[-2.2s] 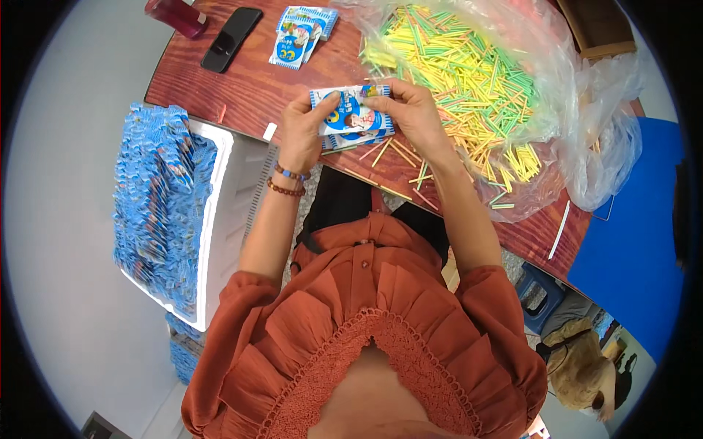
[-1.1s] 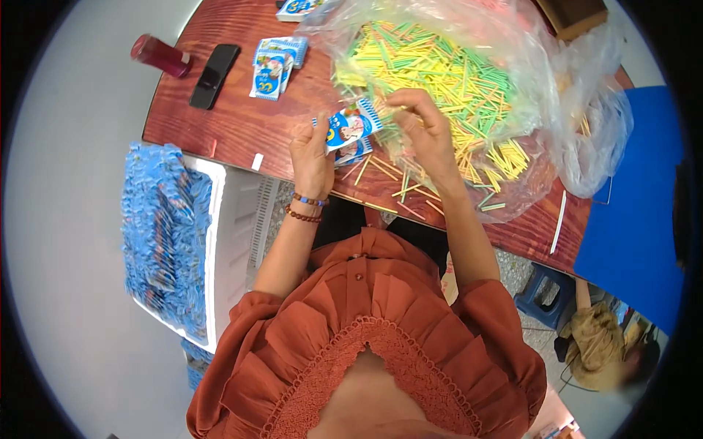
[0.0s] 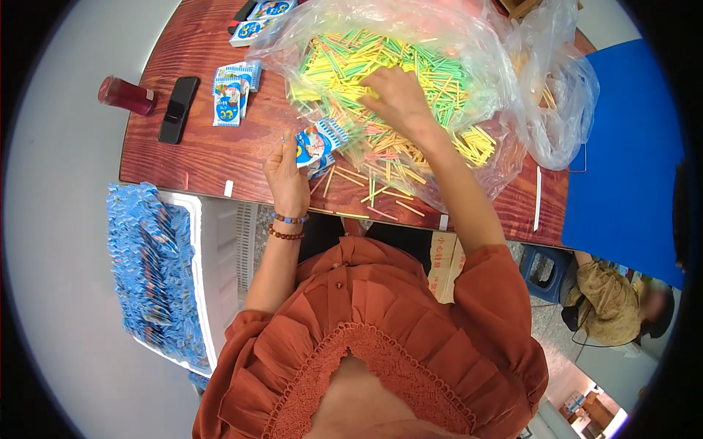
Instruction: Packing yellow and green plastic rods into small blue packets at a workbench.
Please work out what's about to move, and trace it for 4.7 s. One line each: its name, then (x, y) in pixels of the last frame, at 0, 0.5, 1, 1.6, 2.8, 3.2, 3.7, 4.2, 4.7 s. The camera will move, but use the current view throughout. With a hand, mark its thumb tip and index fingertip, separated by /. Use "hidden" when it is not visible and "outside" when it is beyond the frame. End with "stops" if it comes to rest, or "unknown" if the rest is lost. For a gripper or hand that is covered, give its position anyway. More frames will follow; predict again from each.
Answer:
small blue and white packet: (317, 143) (303, 137) (313, 130) (338, 118) (339, 108) (291, 115) (228, 104) stops
small blue and white packet: (319, 167) (319, 167) (319, 167) (319, 167) (319, 167) (319, 167) (319, 167) (319, 167) (302, 154)
left hand: (285, 134)/(306, 140) (283, 138)/(301, 137) (292, 129)/(311, 129) (311, 114)/(328, 116) (313, 106)/(332, 96) (272, 114)/(283, 104) (225, 120)/(212, 115) (246, 120)/(213, 111) (290, 152)/(277, 147)
right hand: (366, 99)/(368, 88) (364, 93)/(365, 87) (397, 62)/(391, 58) (422, 67)/(411, 62) (425, 67)/(399, 56) (312, 108)/(314, 115) (239, 89)/(247, 99) (379, 83)/(382, 76) (325, 129)/(327, 125)

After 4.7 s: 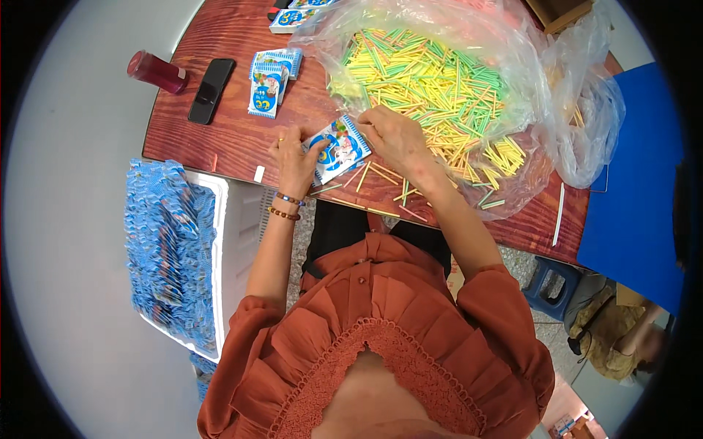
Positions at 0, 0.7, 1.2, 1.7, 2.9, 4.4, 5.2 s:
small blue and white packet: (336, 146) (334, 131) (355, 135) (340, 130) (368, 112) (377, 85) (256, 95)
left hand: (326, 143)/(313, 136) (325, 128)/(325, 124) (327, 126)/(339, 129) (318, 124)/(331, 122) (344, 108)/(359, 110) (346, 89)/(371, 76) (272, 118)/(253, 110)
right hand: (365, 124)/(367, 120) (351, 125)/(350, 127) (392, 111)/(380, 116) (365, 69)/(366, 62) (436, 62)/(418, 60) (393, 94)/(395, 66) (290, 78)/(295, 71)

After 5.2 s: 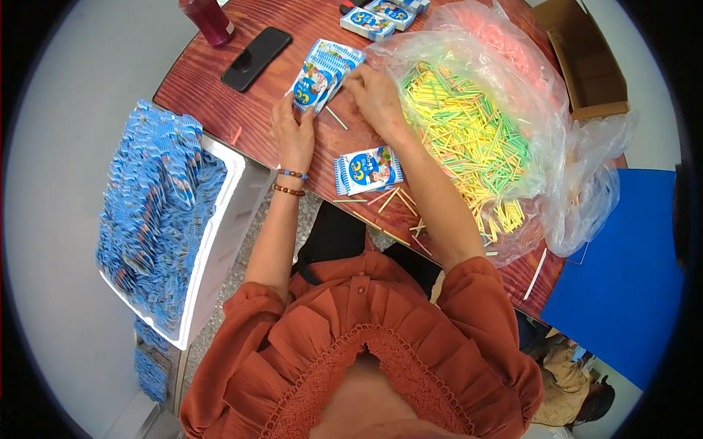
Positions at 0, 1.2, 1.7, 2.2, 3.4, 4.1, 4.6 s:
small blue and white packet: (368, 170) (380, 159) (392, 151) (413, 163) (415, 168) (397, 160) (388, 158)
left hand: (311, 110)/(294, 95) (357, 145)/(351, 140) (379, 145)/(378, 143) (378, 141)/(388, 149) (393, 150)/(403, 150) (364, 137)/(377, 149) (358, 138)/(370, 145)
right hand: (346, 79)/(352, 73) (401, 138)/(405, 127) (402, 153)/(403, 153) (445, 164)/(445, 156) (422, 173)/(414, 160) (443, 105)/(441, 96) (437, 95)/(436, 88)

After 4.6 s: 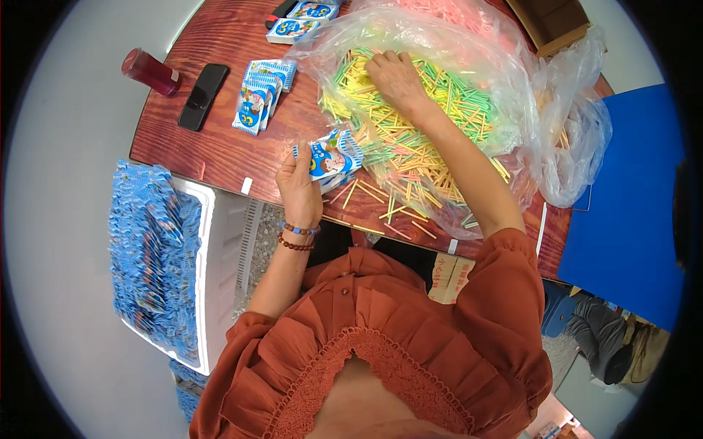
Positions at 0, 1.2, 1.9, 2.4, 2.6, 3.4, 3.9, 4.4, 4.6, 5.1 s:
small blue and white packet: (331, 156) (363, 135) (353, 112) (300, 116) (266, 126) (252, 114) stops
small blue and white packet: (332, 182) (332, 182) (332, 182) (332, 182) (332, 182) (315, 163) (324, 155) (354, 154) stops
left hand: (300, 145)/(313, 148) (337, 124)/(354, 124) (329, 114)/(350, 100) (274, 118)/(297, 102) (238, 133)/(261, 109) (311, 151)/(296, 145) (311, 148)/(303, 147) (327, 138)/(323, 134) (328, 151)/(322, 142) (326, 140)/(326, 141)
right hand: (377, 77)/(375, 71) (425, 115)/(404, 106) (378, 102)/(366, 74) (305, 121)/(308, 80) (289, 118)/(289, 107) (349, 133)/(351, 128) (338, 137)/(338, 129) (359, 140)/(359, 139) (356, 143)/(354, 141) (353, 140)/(349, 139)

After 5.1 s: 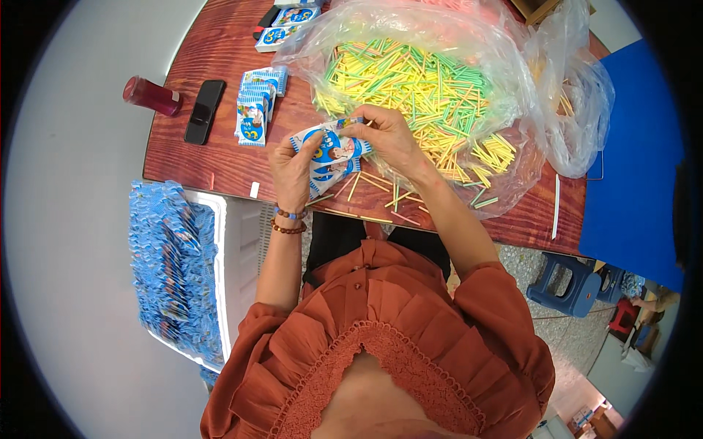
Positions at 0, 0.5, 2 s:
right hand: (347, 133)/(344, 132) (354, 141)/(350, 139) (371, 85)/(369, 81)

